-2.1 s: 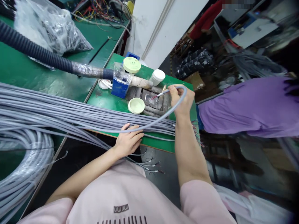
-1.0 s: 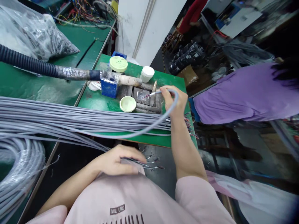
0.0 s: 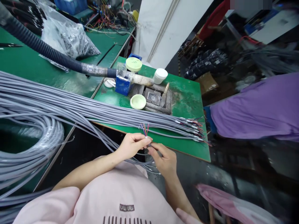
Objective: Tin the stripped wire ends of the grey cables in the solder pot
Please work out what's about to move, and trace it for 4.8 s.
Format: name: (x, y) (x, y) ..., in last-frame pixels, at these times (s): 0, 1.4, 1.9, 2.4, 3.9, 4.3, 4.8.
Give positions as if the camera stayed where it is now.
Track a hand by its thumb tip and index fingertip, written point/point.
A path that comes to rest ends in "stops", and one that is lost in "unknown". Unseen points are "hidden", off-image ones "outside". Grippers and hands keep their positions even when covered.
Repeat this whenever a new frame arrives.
grey multi-core cable: (150, 149) (147, 153) (145, 151) (153, 142) (158, 124) (158, 124) (158, 138)
left hand: (153, 140)/(150, 144) (143, 129)/(141, 131) (145, 127)/(142, 130) (148, 125)/(148, 125) (136, 119)/(137, 119) stops
right hand: (149, 147)/(146, 147) (143, 132)/(144, 137) (145, 128)/(146, 131) (152, 110)/(154, 115) (157, 97)/(158, 99) (156, 97)/(157, 98) (159, 110)/(162, 117)

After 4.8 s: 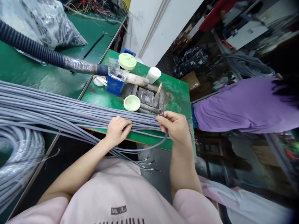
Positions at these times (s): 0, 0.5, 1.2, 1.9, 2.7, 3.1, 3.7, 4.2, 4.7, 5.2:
grey multi-core cable: (155, 146) (149, 161) (146, 163) (145, 157) (147, 137) (148, 135) (152, 131) (153, 133) (151, 153) (156, 160)
left hand: (132, 125)/(133, 126) (148, 142)/(145, 136) (148, 140)/(143, 142) (148, 141)/(145, 142) (132, 128)/(133, 125) (131, 129)/(133, 126) (131, 129)/(134, 124) (132, 129)/(134, 124) (152, 133)/(150, 133) (156, 142)/(152, 142)
right hand: (156, 117)/(159, 123) (150, 134)/(152, 139) (147, 138)/(148, 140) (146, 140)/(150, 143) (135, 105)/(136, 106) (137, 103)/(139, 105) (151, 99)/(153, 101) (149, 98)/(152, 100) (144, 121)/(137, 119) (151, 133)/(143, 125)

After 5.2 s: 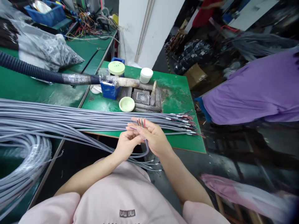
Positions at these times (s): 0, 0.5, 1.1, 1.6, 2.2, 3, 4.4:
grey multi-core cable: (146, 152) (143, 161) (143, 161) (142, 160) (141, 159) (138, 155) (135, 154)
left hand: (145, 136)/(144, 137) (142, 144)/(141, 144) (141, 144)/(141, 145) (140, 142)/(139, 143) (139, 141)/(138, 143) (132, 135)/(130, 130) (126, 129)/(125, 131)
right hand: (135, 126)/(131, 121) (132, 135)/(127, 126) (137, 133)/(137, 132) (136, 131)/(137, 134) (137, 131)/(140, 136) (135, 134)/(135, 137) (125, 140)/(128, 138)

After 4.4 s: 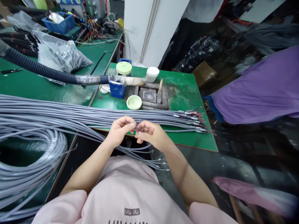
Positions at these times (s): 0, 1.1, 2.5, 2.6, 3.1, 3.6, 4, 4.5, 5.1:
grey multi-core cable: (145, 147) (140, 142) (146, 137) (145, 136) (154, 128) (155, 128) (156, 127) hidden hidden
grey multi-core cable: (172, 131) (172, 131) (172, 131) (172, 131) (172, 131) (172, 131) (172, 131) (172, 131) (169, 151)
left hand: (136, 124)/(135, 126) (133, 123)/(134, 123) (130, 122)/(132, 122) (130, 122)/(132, 122) (130, 121)/(132, 121) (131, 122)/(132, 121) (131, 121)/(132, 121) (150, 128)/(151, 127) (150, 147)/(151, 143)
right hand: (135, 134)/(138, 132) (137, 121)/(139, 124) (132, 101)/(135, 105) (133, 101)/(135, 105) (150, 93)/(152, 96) (151, 94)/(152, 97) (157, 92)/(159, 96) (180, 162)/(180, 166) (168, 139)/(160, 137)

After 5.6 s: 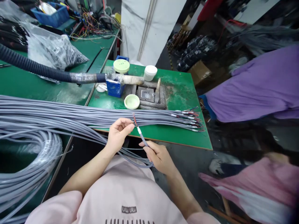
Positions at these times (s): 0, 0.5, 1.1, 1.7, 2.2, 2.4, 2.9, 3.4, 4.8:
grey multi-core cable: (150, 163) (147, 171) (146, 169) (147, 168) (145, 167) (145, 167) (144, 165) (143, 165) (147, 162)
left hand: (134, 125)/(132, 124) (143, 134)/(136, 131) (139, 127)/(136, 129) (140, 126)/(137, 126) (140, 124)/(137, 124) (139, 123)/(137, 125) (137, 123)/(135, 126) (137, 125)/(137, 125) (140, 134)/(140, 135)
right hand: (145, 146)/(139, 146) (140, 148)/(133, 150) (140, 143)/(136, 146) (143, 141)/(139, 145) (140, 140)/(136, 145) (139, 140)/(136, 145) (141, 138)/(136, 142) (141, 137)/(136, 141) (143, 133)/(139, 137)

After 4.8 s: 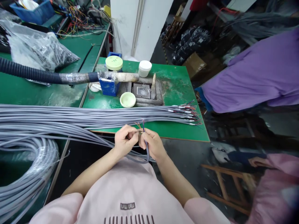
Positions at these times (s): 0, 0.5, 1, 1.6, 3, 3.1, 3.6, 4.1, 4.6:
grey multi-core cable: (147, 161) (144, 151) (143, 138) (146, 135) (148, 129) (146, 131) (145, 134) (151, 128) (151, 128)
left hand: (137, 133)/(138, 134) (141, 129)/(138, 130) (131, 122)/(131, 119) (120, 120)/(120, 116) stops
right hand: (141, 132)/(137, 136) (142, 130)/(142, 133) (132, 104)/(136, 110) (127, 99)/(130, 102) (138, 88)/(143, 93) (132, 91)/(138, 95) (129, 96)/(132, 99) (144, 88)/(146, 91) (144, 88)/(147, 92)

